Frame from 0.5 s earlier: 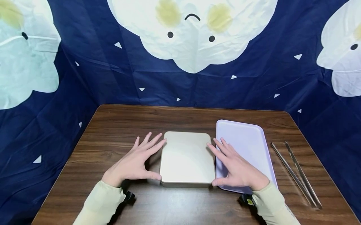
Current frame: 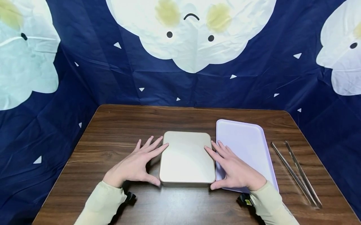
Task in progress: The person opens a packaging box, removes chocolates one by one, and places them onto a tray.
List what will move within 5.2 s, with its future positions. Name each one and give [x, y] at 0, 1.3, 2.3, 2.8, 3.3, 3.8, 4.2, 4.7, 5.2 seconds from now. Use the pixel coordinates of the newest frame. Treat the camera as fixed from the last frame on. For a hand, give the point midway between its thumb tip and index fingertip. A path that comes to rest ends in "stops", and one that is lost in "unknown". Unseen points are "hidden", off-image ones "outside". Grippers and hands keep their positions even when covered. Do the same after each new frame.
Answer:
square gold tin lid: [187, 157] [188, 156] [189, 153] [192, 154] [196, 154] [193, 152] [191, 140] [189, 145] [185, 146]
left hand: [160, 164] [160, 164] [158, 162] [160, 162] [164, 156] [156, 142] [152, 137] [155, 140] [153, 144]
right hand: [203, 167] [203, 167] [208, 160] [211, 148] [217, 146] [213, 148] [215, 147] [211, 140] [205, 145]

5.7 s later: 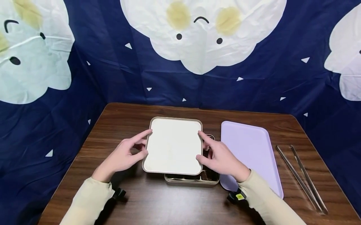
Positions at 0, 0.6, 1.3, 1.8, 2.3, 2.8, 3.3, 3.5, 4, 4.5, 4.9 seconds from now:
square gold tin lid: [175, 145] [154, 146] [133, 147] [130, 151] [129, 153] [128, 153] [128, 154] [128, 154] [128, 156] stops
left hand: [144, 142] [124, 143] [103, 144] [103, 148] [102, 149] [101, 149] [102, 150] [102, 150] [102, 152] stops
right hand: [193, 144] [173, 144] [152, 144] [147, 149] [147, 154] [146, 156] [147, 156] [146, 156] [147, 156] [146, 158] [140, 158]

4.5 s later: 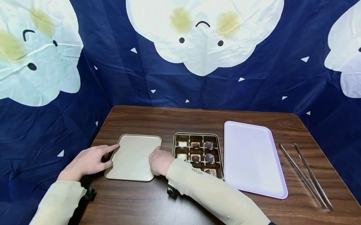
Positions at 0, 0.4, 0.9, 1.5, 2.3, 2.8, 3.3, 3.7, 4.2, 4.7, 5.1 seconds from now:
metal tongs: [307, 176] [307, 176] [307, 176] [307, 176] [307, 176] [307, 176] [307, 176] [309, 176] [310, 175] [310, 173] [287, 159]
left hand: [110, 154] [110, 153] [121, 144] [159, 144] [171, 154] stops
right hand: [152, 158] [146, 158] [141, 156] [175, 146] [245, 143] [277, 152] [299, 166] [308, 180] [312, 182] [312, 177] [291, 168]

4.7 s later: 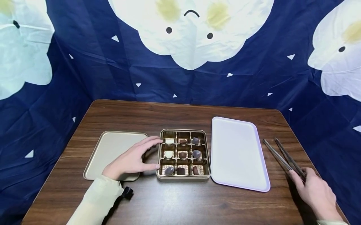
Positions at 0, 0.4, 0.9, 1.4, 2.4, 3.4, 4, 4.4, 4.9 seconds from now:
metal tongs: [293, 169] [273, 156] [239, 140] [208, 140] [192, 136] [185, 131] [186, 133] [189, 135] [192, 137]
right hand: [294, 171] [275, 163] [245, 150] [217, 145] [198, 135] [186, 131] [187, 135] [190, 136] [193, 136]

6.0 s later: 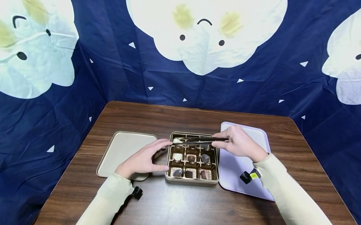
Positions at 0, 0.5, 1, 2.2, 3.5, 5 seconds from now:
metal tongs: [205, 141] [222, 130] [250, 130] [255, 137] [239, 139] [221, 140]
white chocolate piece: [177, 141] [192, 128] [219, 124] [230, 130] stops
right hand: [208, 142] [228, 133] [256, 135] [260, 141] [245, 144] [227, 142]

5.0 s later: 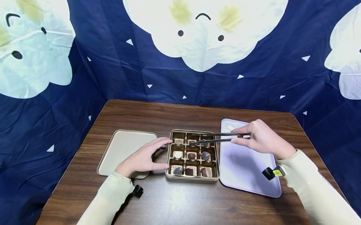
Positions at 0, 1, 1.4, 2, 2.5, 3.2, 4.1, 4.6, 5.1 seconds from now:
metal tongs: [221, 137] [216, 134] [215, 134] [212, 135] [214, 135] [221, 131] [250, 128] [268, 135] [275, 137]
brown chocolate piece: [192, 143] [192, 143] [192, 143] [191, 142] [191, 142] [195, 139] [217, 130] [236, 135] [245, 135]
right hand: [227, 139] [218, 136] [217, 136] [215, 136] [215, 138] [222, 133] [254, 130] [274, 137] [281, 141]

